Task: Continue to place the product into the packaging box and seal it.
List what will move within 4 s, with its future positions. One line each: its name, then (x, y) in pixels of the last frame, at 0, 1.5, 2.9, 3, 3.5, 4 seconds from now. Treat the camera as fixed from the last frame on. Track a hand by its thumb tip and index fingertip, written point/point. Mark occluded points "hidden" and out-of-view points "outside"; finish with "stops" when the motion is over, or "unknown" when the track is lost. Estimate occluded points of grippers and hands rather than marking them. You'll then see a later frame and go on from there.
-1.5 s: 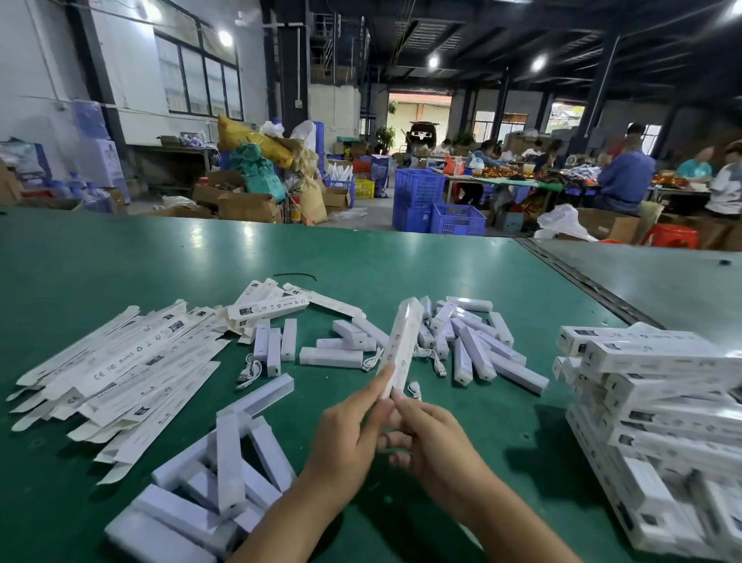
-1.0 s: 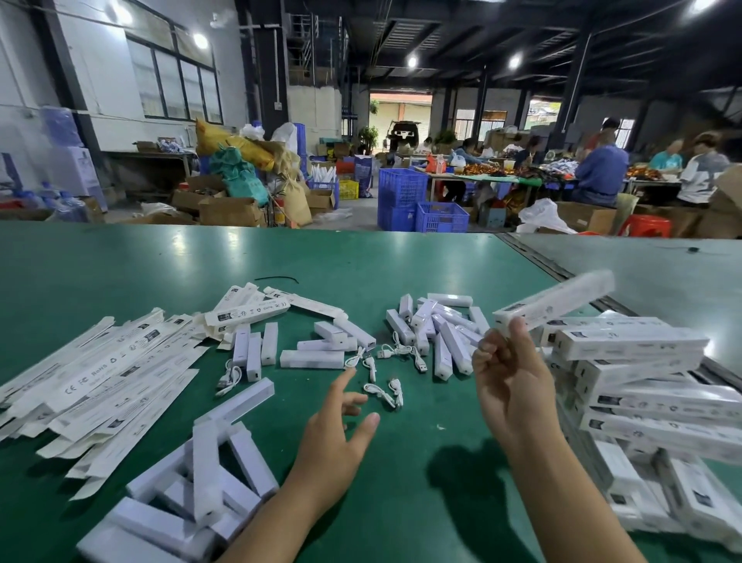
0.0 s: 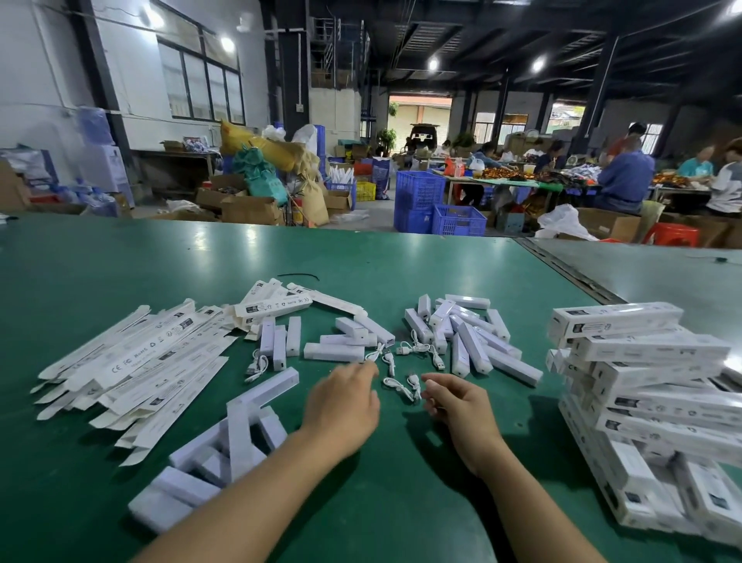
long white printed box: hidden (370, 348) (400, 374) (396, 379) (404, 367) (389, 370)
left hand: (372, 381)/(375, 366) (375, 326)/(389, 350) (391, 369)/(418, 368) (387, 367)/(414, 365) (399, 390)/(401, 360) (402, 391)/(403, 374)
right hand: (424, 387)/(416, 384) (422, 377)/(412, 381) (416, 394)/(415, 370) (407, 410)/(402, 387) (405, 408)/(409, 382) (404, 404)/(417, 394)

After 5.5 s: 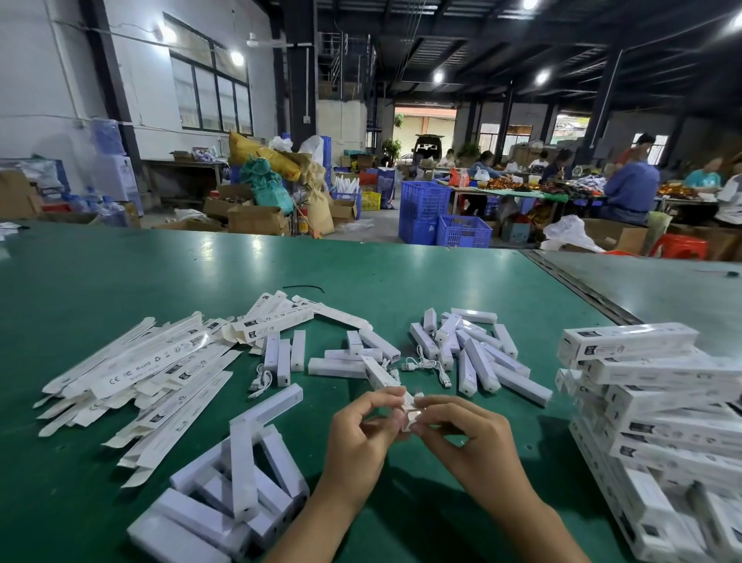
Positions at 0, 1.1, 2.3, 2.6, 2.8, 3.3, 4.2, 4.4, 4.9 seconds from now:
long white printed box: (388, 387) (424, 408) (294, 368) (301, 374) (290, 373) (290, 376) (349, 387) (357, 389) (309, 386)
white rectangular light bar: (284, 462) (284, 462) (324, 466) (333, 467) (366, 428) (399, 393) hidden hidden hidden
left hand: (399, 413)/(405, 406) (394, 404)/(400, 400) (293, 359)/(273, 360) (292, 363)/(281, 363) (282, 364)/(278, 364) (284, 368)/(281, 368) (361, 384)/(358, 381) (371, 388)/(370, 388) (310, 376)/(314, 380)
right hand: (415, 427)/(418, 424) (440, 423)/(431, 378) (294, 554)/(278, 475) (334, 476)/(339, 468) (395, 432)/(394, 437) (427, 402)/(422, 398) (416, 404)/(414, 397) (434, 387)/(404, 380) (406, 421)/(411, 395)

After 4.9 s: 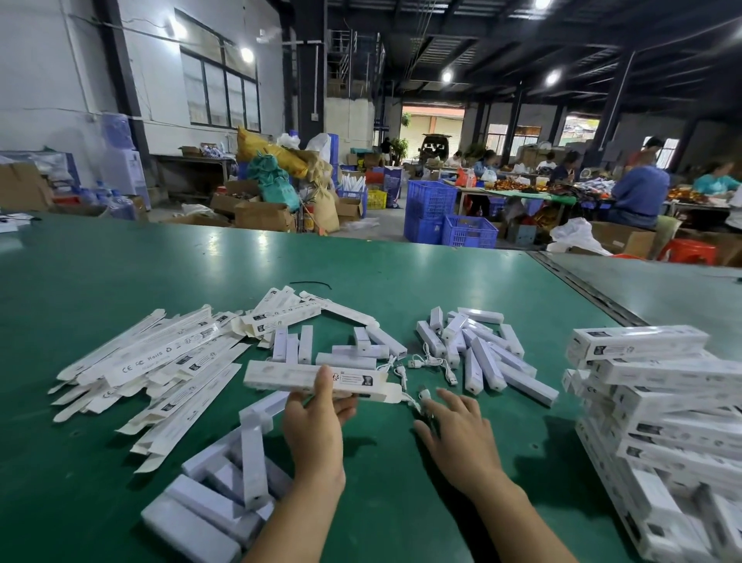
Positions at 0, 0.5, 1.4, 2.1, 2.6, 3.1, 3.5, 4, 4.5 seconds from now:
long white printed box: (319, 380) (317, 383) (313, 382) (319, 385) (321, 387) (323, 386) (352, 385) (362, 387) (354, 386)
coiled white charging cable: (412, 403) (406, 401) (393, 442) (393, 444) (402, 437) (411, 430) (418, 412) hidden hidden
left hand: (320, 370)/(324, 374) (318, 371)/(323, 377) (314, 370)/(317, 380) (321, 373)/(325, 380) (323, 374)/(327, 383) (326, 375)/(328, 385) (359, 378)/(362, 384) (368, 382)/(376, 389) (357, 380)/(367, 391)
right hand: (414, 417)/(419, 392) (397, 424)/(400, 408) (381, 444)/(390, 422) (383, 442)/(387, 436) (398, 450)/(394, 451) (407, 432)/(407, 404) (414, 425)/(421, 394) (421, 420)/(443, 386) (413, 427)/(422, 399)

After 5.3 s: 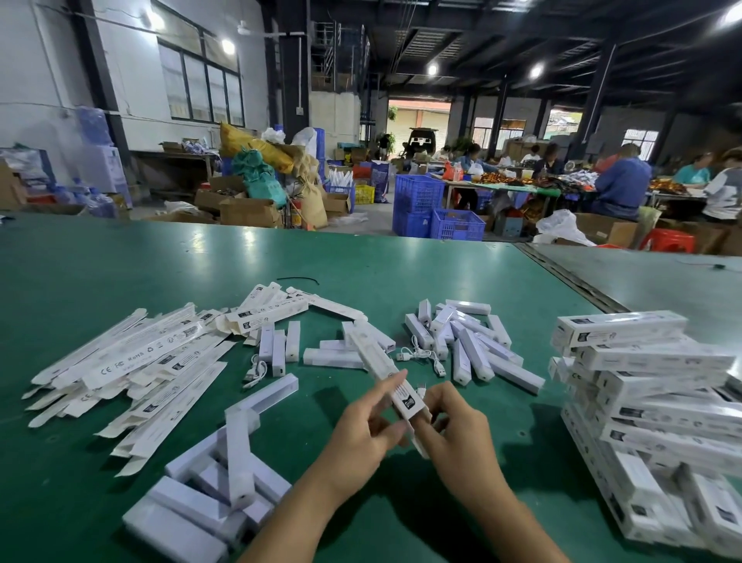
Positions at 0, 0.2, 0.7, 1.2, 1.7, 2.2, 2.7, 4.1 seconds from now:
long white printed box: (385, 369) (383, 376) (390, 391) (387, 390) (388, 389) (379, 395) (372, 392) (372, 386)
left hand: (404, 429)/(410, 373) (409, 417)/(400, 366) (404, 398)/(399, 373) (397, 402)/(407, 381) (410, 427)/(405, 372) (403, 404)/(402, 384) (408, 406)/(394, 386) (404, 405)/(405, 395)
right hand: (405, 412)/(421, 421) (409, 414)/(409, 408) (422, 440)/(400, 406) (403, 417)/(411, 394) (409, 413)/(412, 406) (400, 424)/(395, 404) (400, 422)/(402, 398) (408, 415)/(407, 409)

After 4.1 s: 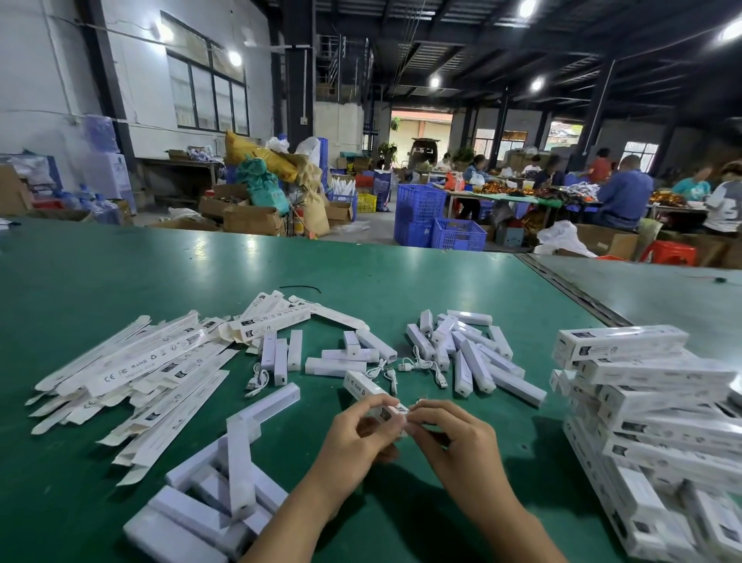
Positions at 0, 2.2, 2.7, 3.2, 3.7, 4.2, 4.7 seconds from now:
long white printed box: (374, 397) (667, 468) (703, 482) stops
left hand: (407, 417)/(407, 406) (595, 455)/(591, 419) (654, 480)/(606, 450) (412, 351)/(402, 341) (204, 402)/(190, 397) (213, 375)/(221, 369) (393, 337)/(369, 359)

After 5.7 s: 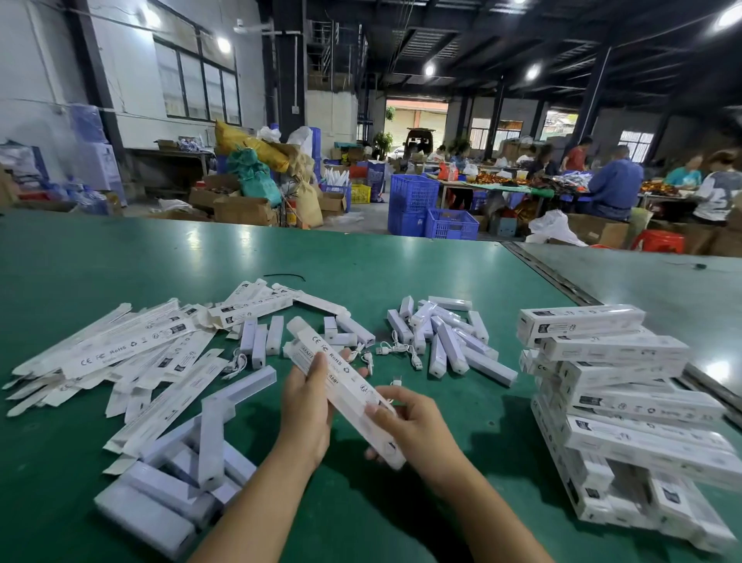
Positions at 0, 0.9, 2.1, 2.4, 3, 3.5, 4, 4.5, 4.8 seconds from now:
long white printed box: (345, 391) (368, 369) (361, 365) (356, 362) (374, 382) (338, 369) (313, 370) stops
left hand: (324, 356)/(327, 349) (391, 400)/(376, 367) (370, 385)/(384, 366) (372, 382)/(381, 368) (349, 363)/(365, 370) (332, 358)/(334, 356) (302, 353)/(302, 364) stops
right hand: (364, 407)/(364, 398) (396, 392)/(390, 378) (385, 396)/(384, 380) (389, 395)/(388, 387) (387, 409)/(384, 366) (417, 356)/(427, 348) (430, 362)/(432, 360) (428, 361)/(437, 345) (449, 361)/(447, 355)

